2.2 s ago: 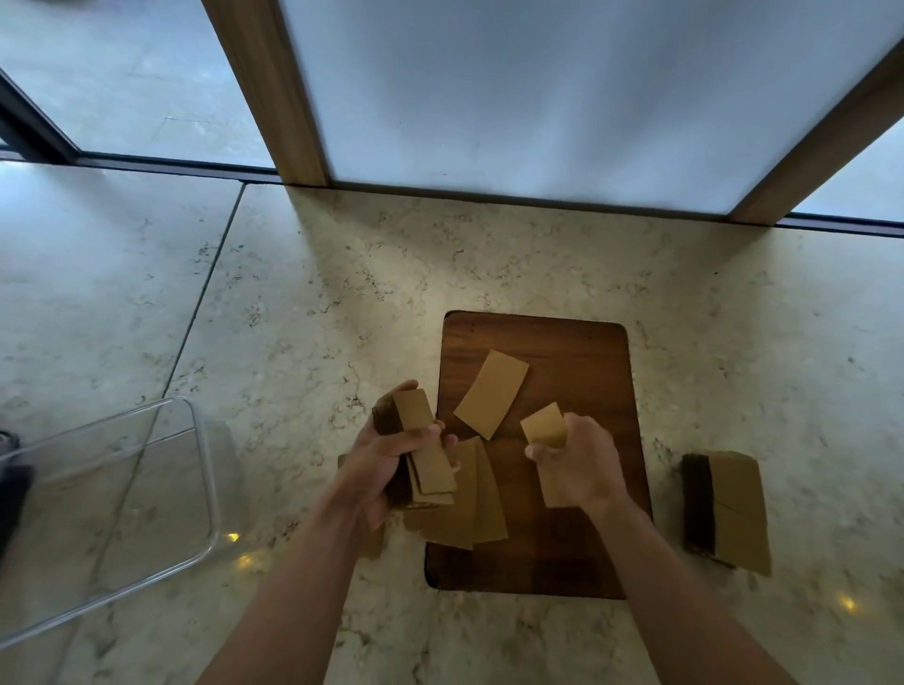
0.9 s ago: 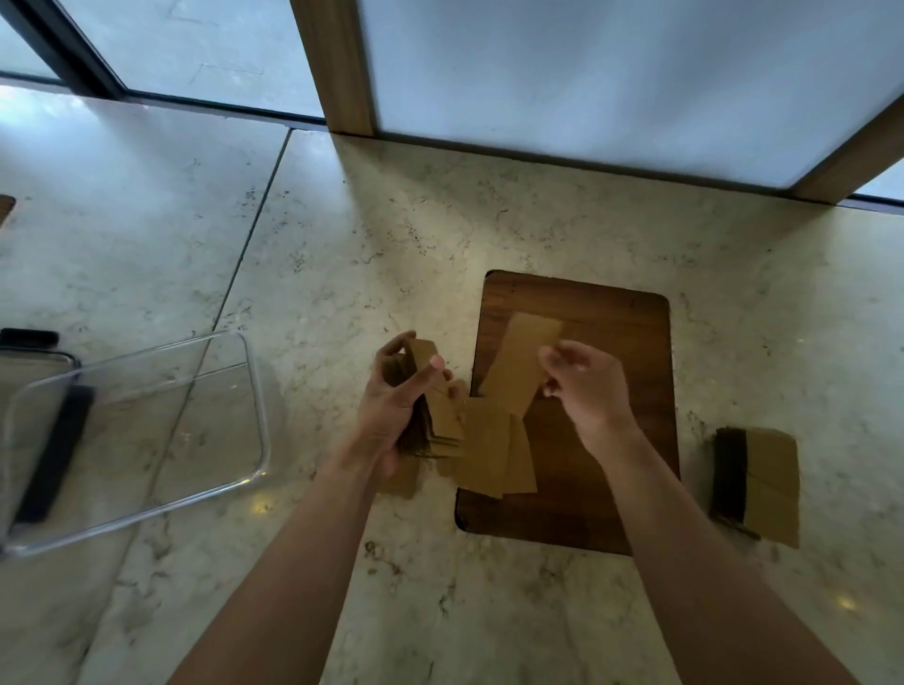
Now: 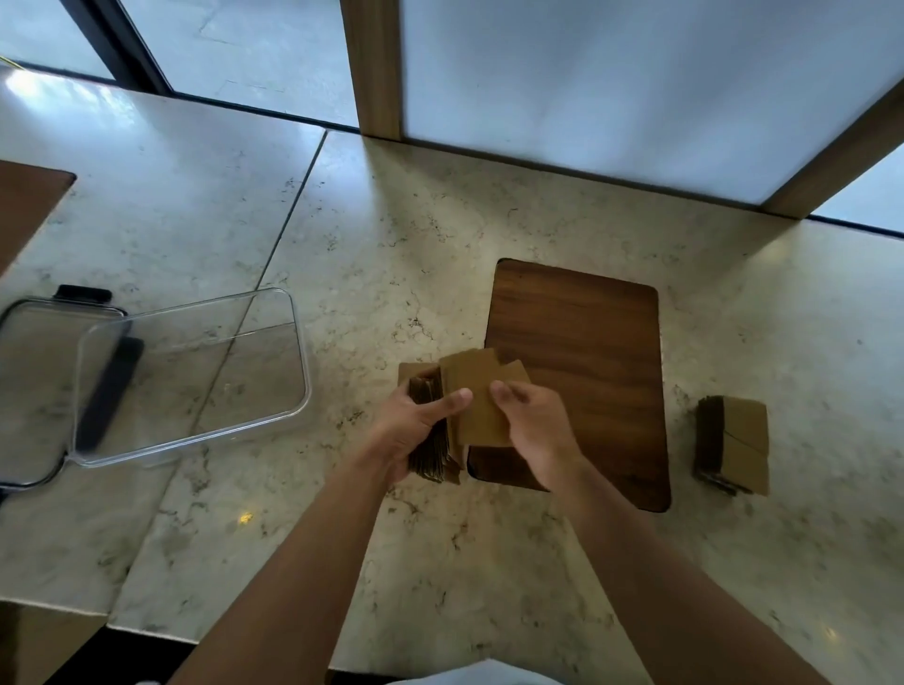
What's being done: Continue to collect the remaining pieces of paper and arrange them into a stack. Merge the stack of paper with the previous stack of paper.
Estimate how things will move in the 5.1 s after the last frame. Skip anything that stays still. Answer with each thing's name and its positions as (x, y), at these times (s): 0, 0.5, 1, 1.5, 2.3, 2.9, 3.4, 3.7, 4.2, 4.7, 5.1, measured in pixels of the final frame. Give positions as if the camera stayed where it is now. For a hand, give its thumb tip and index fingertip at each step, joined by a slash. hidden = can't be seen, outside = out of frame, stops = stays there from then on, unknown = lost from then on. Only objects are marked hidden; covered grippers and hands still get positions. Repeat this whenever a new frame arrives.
stack of brown paper pieces: (435, 428) (406, 420) (398, 413) (377, 414) (368, 419) (447, 393) (580, 342) (587, 349) (582, 361) (570, 360) (737, 388)
brown paper piece: (514, 376) (530, 401) (465, 388) (455, 388) (422, 388) hidden hidden hidden hidden hidden hidden
brown paper piece: (455, 387) (455, 387) (455, 387) (424, 401) (414, 391) hidden hidden hidden hidden hidden hidden
left hand: (474, 394)/(451, 383) (437, 398)/(413, 376) (413, 400)/(401, 384) (396, 388)/(378, 387) (386, 401)/(382, 399) (459, 371)/(449, 362) (548, 302)/(538, 298) (562, 318)/(558, 315) (551, 328)/(559, 318) (553, 329)/(562, 322) (588, 337)/(591, 336)
right hand: (492, 379)/(480, 388) (524, 397)/(545, 391) (489, 360)/(475, 392) (435, 396)/(484, 377) (407, 407)/(444, 388) (468, 357)/(465, 347) (585, 378)/(598, 321) (613, 330)/(618, 321) (619, 338)/(603, 325) (570, 379)/(571, 334) (738, 387)/(747, 372)

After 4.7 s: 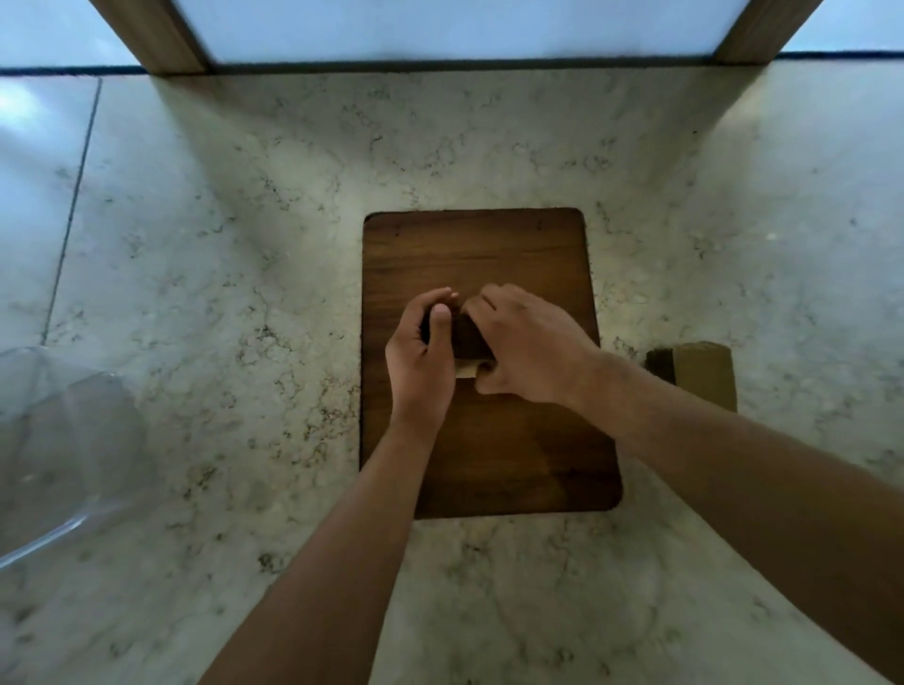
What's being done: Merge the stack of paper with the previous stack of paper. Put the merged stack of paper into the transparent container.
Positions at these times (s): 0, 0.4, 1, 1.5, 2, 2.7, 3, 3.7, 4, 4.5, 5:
stack of brown paper pieces: (468, 343) (679, 360) (774, 412) (739, 399) (749, 401) (710, 399) (672, 398) (446, 377) (447, 381) (464, 378) (490, 379)
thick stack of brown paper pieces: (695, 373) (695, 373) (695, 373) (716, 418) (725, 416) (697, 411) (673, 402) (446, 357) (450, 362) (466, 359) (490, 355)
left hand: (438, 306)/(451, 291) (468, 321)/(484, 309) (675, 317)/(641, 362) (733, 310)/(706, 360) (698, 314)/(747, 372) (671, 331)/(679, 375) (614, 346)/(641, 375) (363, 348)/(364, 311) (423, 356)/(428, 309) (451, 350)/(436, 313) (439, 344)/(444, 311)
right hand: (469, 371)/(463, 308) (677, 364)/(693, 331) (782, 410)/(759, 402) (763, 428)/(716, 403) (766, 384)/(721, 372) (699, 393)/(682, 402) (663, 415)/(663, 363) (459, 446)/(432, 308) (452, 441)/(441, 304) (464, 444)/(456, 301) (542, 345)/(538, 294)

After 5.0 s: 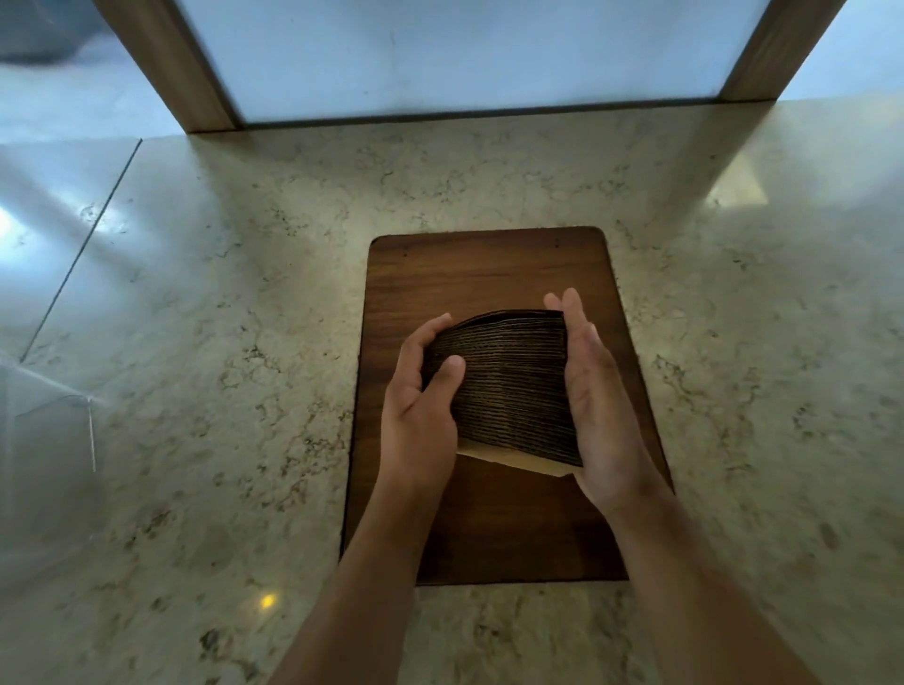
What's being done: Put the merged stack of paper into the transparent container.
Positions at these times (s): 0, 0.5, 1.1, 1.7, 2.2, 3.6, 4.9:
stack of brown paper pieces: (508, 390) (508, 382) (481, 384) (466, 374) (97, 308) outside outside
thick stack of brown paper pieces: (508, 364) (508, 356) (477, 360) (458, 352) (95, 303) outside outside
left hand: (448, 352)/(454, 314) (461, 339)/(464, 317) (445, 334)/(440, 299) (409, 307)/(404, 289) outside outside outside
right hand: (570, 328)/(561, 292) (484, 438)/(503, 283) (492, 452)/(467, 319) (479, 445)/(463, 312) outside/(155, 292) outside outside

